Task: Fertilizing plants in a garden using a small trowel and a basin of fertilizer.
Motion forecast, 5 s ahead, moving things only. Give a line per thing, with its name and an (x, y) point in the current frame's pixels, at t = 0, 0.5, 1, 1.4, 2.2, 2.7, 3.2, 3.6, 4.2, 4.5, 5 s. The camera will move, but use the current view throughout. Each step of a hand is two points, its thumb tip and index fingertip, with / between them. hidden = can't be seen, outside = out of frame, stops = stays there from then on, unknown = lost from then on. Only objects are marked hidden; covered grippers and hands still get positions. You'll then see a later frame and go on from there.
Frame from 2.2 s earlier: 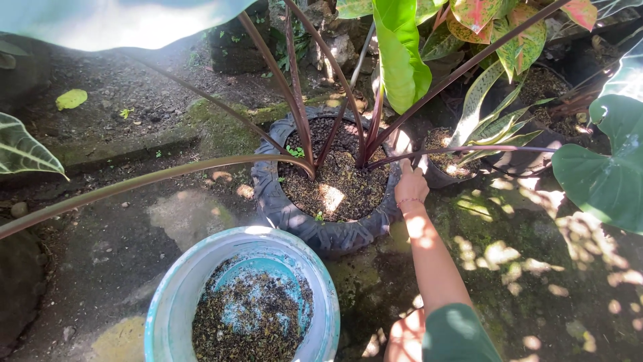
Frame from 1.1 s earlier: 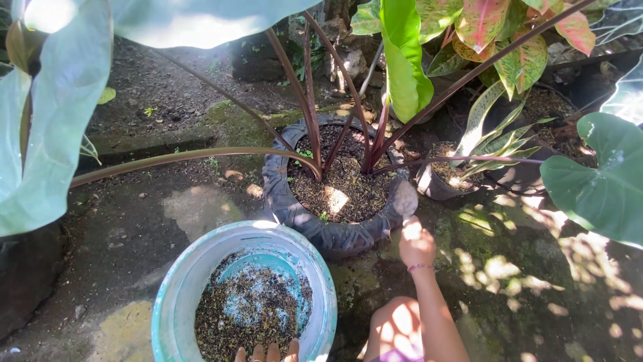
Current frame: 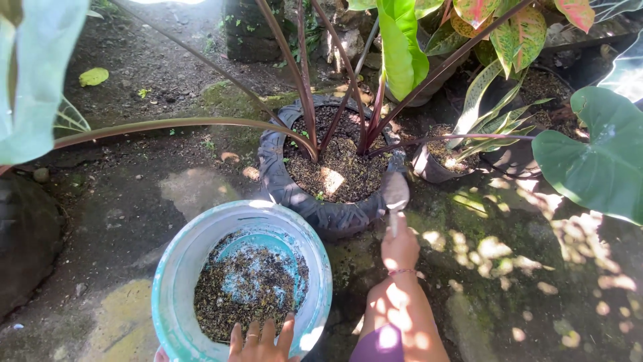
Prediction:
small metal trowel: (396, 199) (385, 213) (385, 203) (391, 194) (242, 240) (250, 256) (248, 284) (250, 295) (265, 290) (268, 291) (277, 294)
round turquoise plastic basin of fertilizer: (242, 285) (238, 295) (241, 296) (246, 289) (248, 281) (244, 278) (240, 284) (231, 292) (229, 294) (233, 295) (239, 299)
left hand: (293, 346)/(291, 310) outside/(284, 315) outside/(286, 317) outside/(286, 321) (201, 313)/(179, 284) (201, 316)/(176, 286) (202, 318)/(178, 288) (209, 321)/(183, 288) (218, 329)/(194, 294) (223, 329)/(199, 293) (227, 327)/(208, 287)
right hand: (390, 229)/(399, 213) (411, 244)/(406, 222) (413, 227)/(417, 218) (413, 227)/(414, 210) (268, 257)/(261, 247) (284, 267)/(269, 258) (271, 298)/(263, 288) (266, 304)/(263, 298) (283, 294)/(273, 286) (288, 296)/(276, 286) (298, 301)/(285, 290)

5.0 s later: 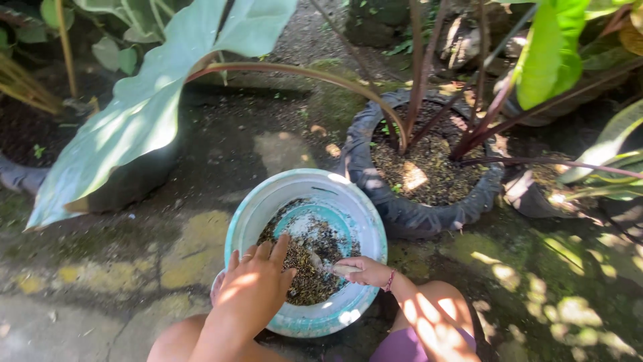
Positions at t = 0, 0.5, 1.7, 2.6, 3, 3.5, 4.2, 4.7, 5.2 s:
small metal trowel: (327, 265) (360, 246) (442, 140) (440, 144) (440, 156) (443, 171) (448, 133) (443, 159) (381, 233)
left hand: (291, 273)/(282, 233) (293, 278)/(285, 236) (322, 321)/(320, 273) (323, 322)/(322, 277) (322, 321)/(321, 275) (322, 325)/(320, 282) (322, 324)/(322, 277) (319, 322)/(317, 277) (275, 259)/(262, 219)
right hand: (345, 279)/(334, 265) (399, 272)/(385, 253) (449, 151)/(444, 153) (447, 154)/(445, 159) (447, 164)/(447, 168) (457, 183)/(455, 180) (439, 154)/(450, 148) (442, 181)/(451, 174) (409, 266)/(404, 253)

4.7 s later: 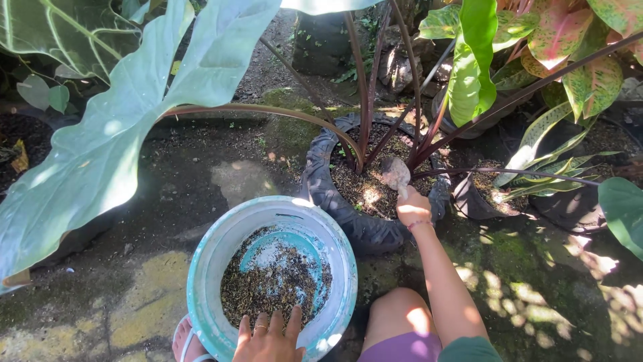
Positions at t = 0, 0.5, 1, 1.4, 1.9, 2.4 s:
small metal trowel: (398, 177) (351, 252) (266, 247) (281, 256) (274, 288) (276, 279)
round turquoise plastic basin of fertilizer: (271, 281) (281, 274) (283, 267) (281, 264) (278, 266) (271, 270)
left hand: (301, 354)/(294, 306) (250, 294)/(233, 255) (242, 285)/(224, 255) (243, 288)/(225, 256) (245, 292)/(225, 257) (245, 297)/(227, 262)
right hand: (400, 197)/(407, 189) (381, 281)/(375, 269) (282, 267)/(278, 257) (306, 274)/(299, 263) (293, 301)/(288, 287) (303, 284)/(294, 280)

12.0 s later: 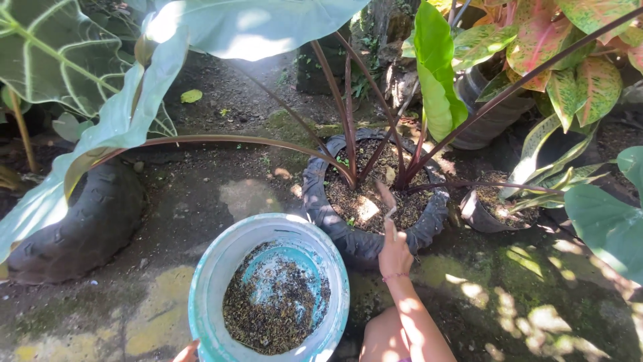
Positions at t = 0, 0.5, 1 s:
small metal trowel: (387, 201) (304, 296) (285, 263)
round turquoise plastic basin of fertilizer: hidden (260, 310) (282, 310)
right hand: (390, 243)/(391, 219) (333, 328)/(327, 313) (295, 288)/(296, 277)

